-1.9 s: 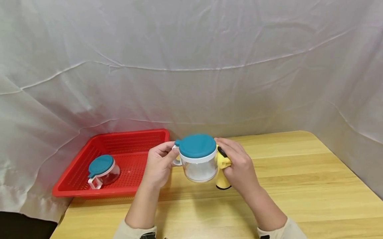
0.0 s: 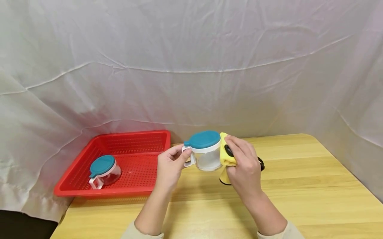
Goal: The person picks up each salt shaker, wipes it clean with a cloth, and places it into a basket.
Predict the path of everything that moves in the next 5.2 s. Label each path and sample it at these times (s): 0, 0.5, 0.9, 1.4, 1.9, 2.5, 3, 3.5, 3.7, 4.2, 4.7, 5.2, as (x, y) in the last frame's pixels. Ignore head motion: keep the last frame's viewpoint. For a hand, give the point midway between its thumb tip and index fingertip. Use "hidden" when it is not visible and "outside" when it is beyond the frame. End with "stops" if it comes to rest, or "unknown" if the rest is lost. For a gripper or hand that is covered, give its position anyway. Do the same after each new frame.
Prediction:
glass salt shaker with teal lid: (205, 151) (194, 143) (195, 144) (196, 143) (203, 149) (201, 148) (196, 144) (200, 146) (202, 147) (198, 145) (205, 146) (196, 142)
yellow cloth with black trim: (227, 157) (218, 159) (220, 161) (209, 170) (229, 157) (217, 163) (201, 174) (220, 163) (218, 163) (200, 175) (205, 170) (200, 175)
left hand: (191, 148) (179, 142) (179, 141) (181, 142) (188, 146) (187, 145) (183, 143) (187, 145) (190, 147) (187, 145) (194, 148) (182, 143)
right hand: (228, 144) (223, 150) (219, 149) (209, 160) (227, 145) (216, 154) (197, 167) (218, 152) (218, 152) (197, 167) (205, 162) (200, 167)

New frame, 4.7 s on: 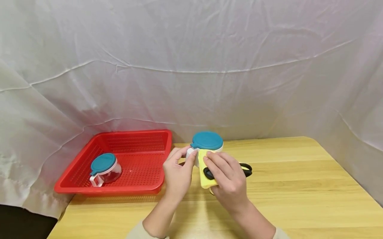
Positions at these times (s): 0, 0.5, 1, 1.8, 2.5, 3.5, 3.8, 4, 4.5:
glass salt shaker with teal lid: (207, 146) (198, 142) (204, 146) (200, 143) (197, 139) (208, 153) (205, 152) (202, 151) (195, 148)
yellow cloth with black trim: (207, 170) (202, 175) (228, 160) (200, 176) (219, 167) (231, 158) (230, 159) (227, 160) (214, 169)
left hand: (196, 148) (184, 143) (189, 145) (185, 144) (182, 141) (192, 147) (189, 146) (186, 144) (180, 141)
right hand: (207, 161) (201, 167) (226, 148) (198, 167) (220, 154) (228, 146) (226, 147) (224, 149) (212, 159)

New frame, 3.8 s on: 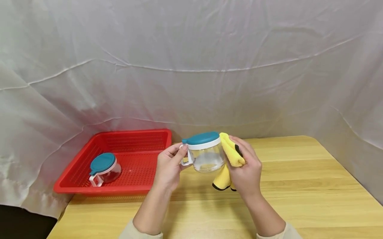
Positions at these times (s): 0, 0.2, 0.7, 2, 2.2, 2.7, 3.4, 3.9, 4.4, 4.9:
glass salt shaker with teal lid: (205, 151) (202, 151) (195, 147) (198, 153) (202, 159) (200, 157) (196, 147) (203, 159) (204, 175) (201, 169)
yellow cloth with black trim: (230, 158) (227, 160) (215, 168) (227, 163) (228, 163) (227, 163) (216, 172) (229, 160) (219, 167) (225, 169)
left hand: (189, 145) (186, 144) (180, 141) (181, 144) (186, 147) (184, 145) (182, 142) (192, 152) (201, 160) (194, 157)
right hand: (226, 147) (224, 149) (213, 158) (224, 150) (224, 150) (224, 149) (213, 158) (225, 148) (215, 158) (216, 159)

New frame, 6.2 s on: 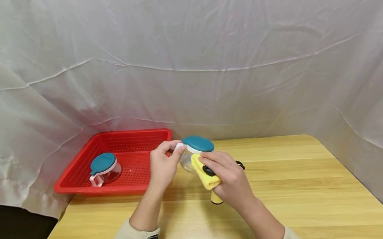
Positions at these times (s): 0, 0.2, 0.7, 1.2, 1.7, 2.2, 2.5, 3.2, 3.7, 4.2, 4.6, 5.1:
glass salt shaker with teal lid: (195, 151) (198, 150) (201, 152) (203, 151) (200, 152) (199, 149) (200, 148) (197, 145) (202, 149) (207, 153) (206, 155) hidden
yellow cloth with black trim: (208, 175) (210, 173) (216, 168) (230, 158) (223, 163) (201, 175) (201, 176) (199, 177) (226, 161) (233, 157) (230, 159) hidden
right hand: (203, 164) (206, 161) (213, 155) (227, 146) (221, 150) (199, 166) (199, 165) (198, 167) (224, 148) (231, 143) (225, 146) unknown

